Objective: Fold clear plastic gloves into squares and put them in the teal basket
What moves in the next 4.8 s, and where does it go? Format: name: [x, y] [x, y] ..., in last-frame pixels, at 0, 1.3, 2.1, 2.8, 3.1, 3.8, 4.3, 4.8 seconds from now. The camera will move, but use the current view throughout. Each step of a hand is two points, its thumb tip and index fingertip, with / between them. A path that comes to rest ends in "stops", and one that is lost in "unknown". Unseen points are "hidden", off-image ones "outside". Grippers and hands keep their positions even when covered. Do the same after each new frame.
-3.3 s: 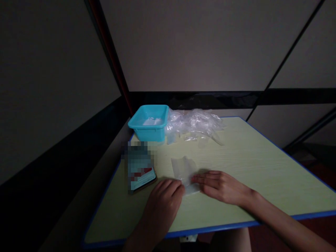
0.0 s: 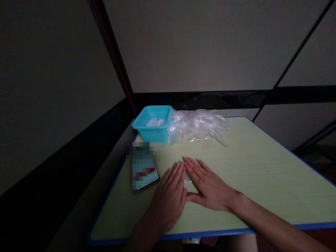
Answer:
left hand: [183, 189]/[188, 170] [186, 191]/[185, 168] [182, 183]/[184, 174] [182, 176]/[184, 177] [184, 177]/[186, 176] [180, 177]/[182, 168] [180, 180]/[182, 169] [181, 180]/[175, 161]
right hand: [186, 201]/[183, 165] [195, 184]/[191, 184] [195, 172]/[192, 164] [186, 179]/[183, 172] [187, 176]/[184, 166] [187, 176]/[183, 161] [186, 181]/[182, 168] [187, 181]/[183, 160]

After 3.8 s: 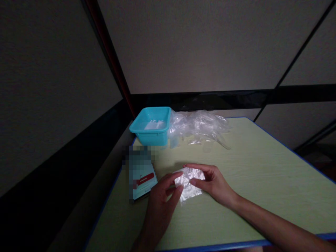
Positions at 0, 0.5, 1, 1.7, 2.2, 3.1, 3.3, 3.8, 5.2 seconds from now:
left hand: [182, 184]/[183, 174] [182, 188]/[184, 175] [183, 187]/[176, 166] [183, 188]/[184, 174] [184, 189]/[179, 168] [186, 193]/[187, 177] [185, 192]/[186, 173] [185, 190]/[183, 168] [180, 185]/[174, 165]
right hand: [190, 183]/[185, 166] [188, 189]/[183, 174] [189, 189]/[185, 166] [188, 188]/[184, 176] [189, 189]/[185, 166] [190, 192]/[184, 173] [189, 190]/[184, 174] [188, 190]/[183, 174] [195, 169]/[189, 160]

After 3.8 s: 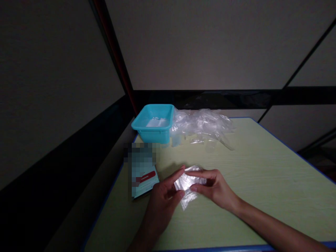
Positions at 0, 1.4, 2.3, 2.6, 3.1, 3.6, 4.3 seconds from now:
clear plastic glove: [188, 185] [186, 180] [186, 180] [186, 180] [193, 187] [198, 196] [192, 189]
left hand: [187, 190]/[185, 168] [182, 185]/[176, 164] [183, 185]/[175, 163] [183, 185]/[173, 163] [183, 186]/[174, 166] [189, 192]/[181, 173] [185, 187]/[175, 169]
right hand: [190, 190]/[185, 173] [198, 170]/[192, 159] [194, 177]/[190, 159] [197, 172]/[191, 160] [198, 176]/[193, 159] [196, 178]/[188, 166] [194, 185]/[192, 180]

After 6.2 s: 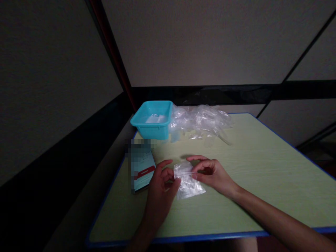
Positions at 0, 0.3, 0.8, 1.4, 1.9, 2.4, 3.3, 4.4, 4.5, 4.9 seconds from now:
clear plastic glove: [188, 181] [188, 180] [189, 180] [189, 189] [193, 192] [193, 191] [191, 190] [188, 189] [187, 188] [187, 186]
left hand: [181, 178]/[172, 163] [180, 179]/[172, 163] [181, 178]/[172, 163] [182, 177]/[173, 163] [183, 183]/[174, 158] [182, 180]/[170, 156] [182, 179]/[168, 155] [180, 177]/[163, 153] stops
right hand: [192, 177]/[193, 176] [191, 174]/[195, 177] [192, 176]/[199, 174] [191, 181]/[196, 169] [194, 182]/[200, 167] [194, 179]/[197, 165] [196, 174]/[195, 162] [199, 192]/[202, 184] [198, 194]/[196, 187] [194, 187]/[188, 180]

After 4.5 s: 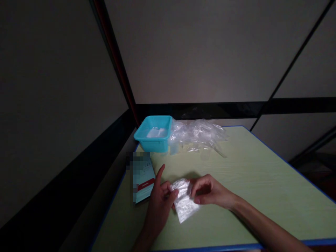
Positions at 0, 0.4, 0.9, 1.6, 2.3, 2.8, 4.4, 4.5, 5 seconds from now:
clear plastic glove: [184, 200] [184, 197] [182, 183] [167, 122] [148, 134] [149, 136] [149, 139] [148, 139] [149, 136]
left hand: [178, 188]/[164, 165] [179, 185]/[164, 166] [166, 164]/[162, 157] [159, 159]/[164, 140] [161, 168]/[162, 146] [158, 166]/[164, 148] [156, 166]/[165, 148] [155, 166]/[164, 148] [156, 165]/[163, 145]
right hand: [194, 205]/[192, 199] [191, 199]/[186, 192] [188, 186]/[185, 183] [173, 126]/[171, 123] [154, 136]/[149, 135] [155, 138]/[148, 138] [147, 145]/[147, 143] [149, 147]/[150, 145] [160, 137]/[155, 136]

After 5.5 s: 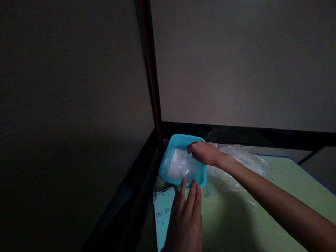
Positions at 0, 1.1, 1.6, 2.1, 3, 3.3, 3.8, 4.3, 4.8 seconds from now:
clear plastic glove: hidden [257, 170] [267, 177] [285, 241] outside outside outside outside outside
left hand: [191, 214]/[202, 188] [226, 216]/[232, 195] outside [255, 239]/[240, 214] outside/[252, 235] outside/[254, 246] outside/[248, 237] [249, 243]/[234, 217] [230, 250]/[235, 221]
right hand: [195, 155]/[188, 153] [265, 186]/[266, 183] [293, 182]/[279, 186] unknown

